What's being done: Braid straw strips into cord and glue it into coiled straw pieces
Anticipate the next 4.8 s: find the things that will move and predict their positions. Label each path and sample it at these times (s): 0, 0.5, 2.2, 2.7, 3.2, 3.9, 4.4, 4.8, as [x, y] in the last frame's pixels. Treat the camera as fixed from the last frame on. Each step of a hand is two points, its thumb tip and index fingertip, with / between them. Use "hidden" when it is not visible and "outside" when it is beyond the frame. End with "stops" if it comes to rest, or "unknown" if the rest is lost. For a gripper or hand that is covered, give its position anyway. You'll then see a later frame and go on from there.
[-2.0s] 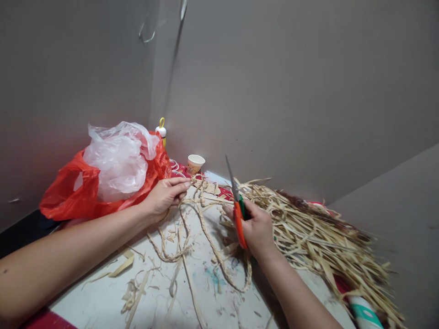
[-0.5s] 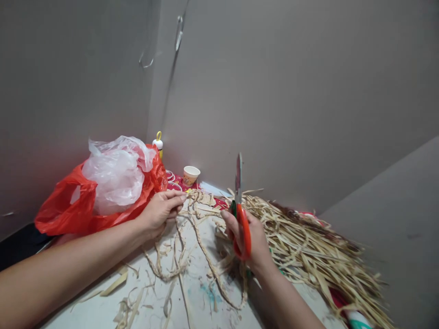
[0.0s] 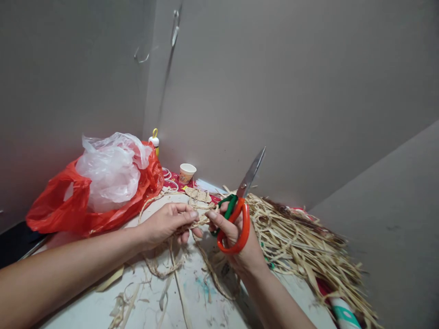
scissors with orange and green handles: [240, 198] [248, 197] hidden hidden [305, 268] [228, 211] [240, 205] [239, 206]
braided straw cord: [195, 232] [197, 237] [183, 231] [182, 231] [180, 234] [191, 235] [195, 234] [194, 232]
left hand: [199, 215]/[197, 222] [202, 228]/[201, 230] [189, 209]/[192, 215] [191, 212]/[190, 213] [196, 217]/[193, 216] [197, 225]/[193, 234] [199, 223]/[199, 238] [203, 225]/[202, 224]
right hand: [211, 212]/[221, 210] [219, 207]/[231, 206] unknown

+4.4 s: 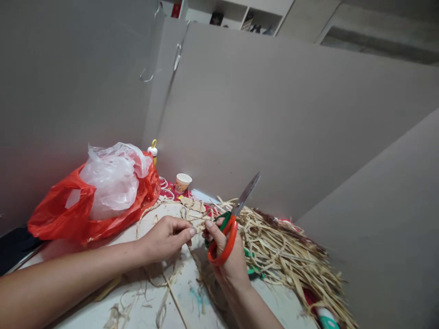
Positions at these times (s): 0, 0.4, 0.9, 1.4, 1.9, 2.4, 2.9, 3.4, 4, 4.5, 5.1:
scissors with orange and green handles: [234, 216] [233, 216] [217, 226] [208, 223] [209, 221] [205, 221] [204, 222] [204, 223] [222, 214] [242, 211] [234, 209]
braided straw cord: [192, 242] [191, 240] [180, 228] [177, 226] [178, 226] [178, 226] [177, 225] [176, 226] [184, 234] [192, 241] [187, 236]
left hand: [196, 232]/[196, 246] [200, 233]/[199, 232] [190, 204]/[185, 207] [186, 200]/[182, 199] [184, 203]/[184, 198] [182, 201]/[183, 198] [181, 200]/[181, 197] [180, 201]/[179, 198] [193, 222]/[190, 217] [202, 233]/[201, 235] [196, 222]/[199, 218]
right hand: [208, 221]/[215, 226] [207, 222]/[215, 225] [202, 228]/[209, 231] [204, 231]/[212, 229] [203, 228]/[215, 225] [202, 229]/[215, 230] [200, 231]/[214, 237] [200, 230]/[214, 235] [203, 222]/[209, 224] [214, 217]/[225, 218] [217, 213]/[221, 221]

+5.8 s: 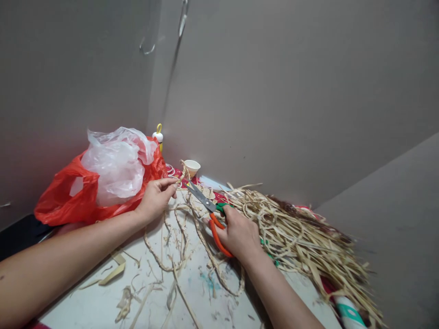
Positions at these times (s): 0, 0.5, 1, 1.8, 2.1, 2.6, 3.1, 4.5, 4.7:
scissors with orange and green handles: [213, 208] [212, 209] [210, 210] [224, 210] [242, 197] [267, 198] [261, 200] [213, 207] [213, 208]
braided straw cord: [190, 209] [191, 210] [190, 211] [189, 211] [195, 221] [197, 226] [198, 231] [189, 211] [189, 212]
left hand: [179, 186]/[181, 183] [183, 190]/[185, 188] [181, 190]/[184, 190] [182, 190]/[186, 188] [196, 211]/[203, 206] [202, 218]/[205, 222] [207, 223]/[208, 216] [184, 188]/[185, 187] [184, 188]/[185, 187]
right hand: [213, 218]/[223, 220] [212, 218]/[223, 220] [210, 219]/[222, 223] [214, 212]/[223, 221] [219, 206]/[225, 207] [232, 201]/[242, 203] [229, 203]/[240, 206] [211, 218]/[223, 215] [210, 218]/[223, 217]

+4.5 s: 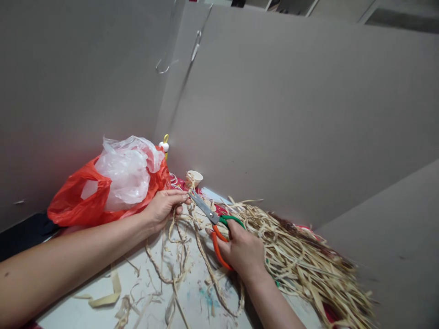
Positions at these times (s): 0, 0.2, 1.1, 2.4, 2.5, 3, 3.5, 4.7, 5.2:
scissors with orange and green handles: [215, 219] [216, 220] [231, 222] [248, 219] [244, 220] [238, 223] [220, 225] [212, 230] [211, 229]
braided straw cord: [193, 221] [192, 222] [192, 221] [202, 239] [202, 238] [197, 230] [191, 220] stops
left hand: [189, 198]/[190, 197] [189, 198]/[190, 197] [189, 202]/[190, 199] [214, 232]/[210, 234] [213, 229]/[210, 232] [208, 217]/[203, 213] [194, 200]/[191, 195] [189, 198]/[185, 195] [188, 197]/[184, 193]
right hand: [213, 230]/[224, 228] [212, 230]/[224, 230] [219, 225]/[226, 232] [220, 224]/[227, 222] [217, 225]/[224, 224] [217, 225]/[226, 226] [213, 230]/[218, 230] [209, 236]/[222, 244] [207, 236]/[218, 243]

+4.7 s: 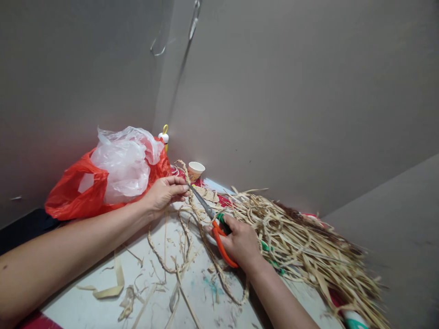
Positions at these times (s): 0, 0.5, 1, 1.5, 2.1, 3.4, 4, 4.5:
scissors with orange and green handles: [214, 220] [214, 220] [214, 219] [213, 220] [212, 219] [218, 219] [220, 218] [255, 200]
braided straw cord: [193, 212] [191, 212] [191, 212] [191, 212] [189, 211] [193, 212] [191, 213] [198, 222]
left hand: [190, 189]/[185, 186] [189, 188]/[184, 184] [188, 186]/[185, 183] [189, 186]/[185, 184] [190, 185]/[184, 184] [192, 189]/[188, 185] [191, 189]/[189, 185] [204, 211]/[207, 201]
right hand: [212, 226]/[225, 234] [209, 226]/[221, 233] [207, 226]/[220, 233] [209, 225]/[220, 232] [207, 227]/[217, 232] [216, 225]/[226, 232] [216, 225]/[227, 232] [227, 209]/[230, 215]

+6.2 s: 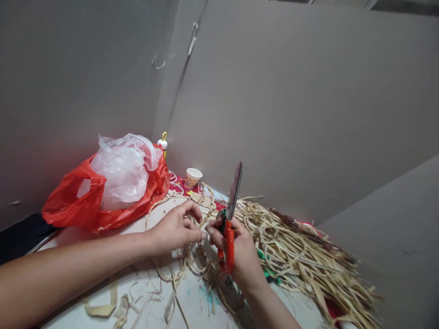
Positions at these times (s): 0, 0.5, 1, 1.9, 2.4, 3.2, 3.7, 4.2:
scissors with orange and green handles: [228, 219] [236, 218] [219, 217] [215, 217] [224, 217] [214, 218] [229, 218] [233, 215]
braided straw cord: [202, 231] [195, 230] [189, 221] [188, 220] [188, 220] [189, 220] [188, 220] [195, 230]
left hand: [207, 235]/[199, 220] [203, 218]/[205, 216] [188, 196]/[190, 193] [187, 194]/[189, 191] [188, 194]/[189, 191] [189, 195]/[188, 191] [190, 195]/[188, 193] [206, 225]/[204, 221]
right hand: [204, 229]/[214, 226] [211, 224]/[219, 225] [216, 228]/[224, 226] [212, 226]/[225, 227] [218, 223]/[228, 232] [211, 227]/[223, 229] [218, 221]/[226, 230] [212, 221]/[218, 223]

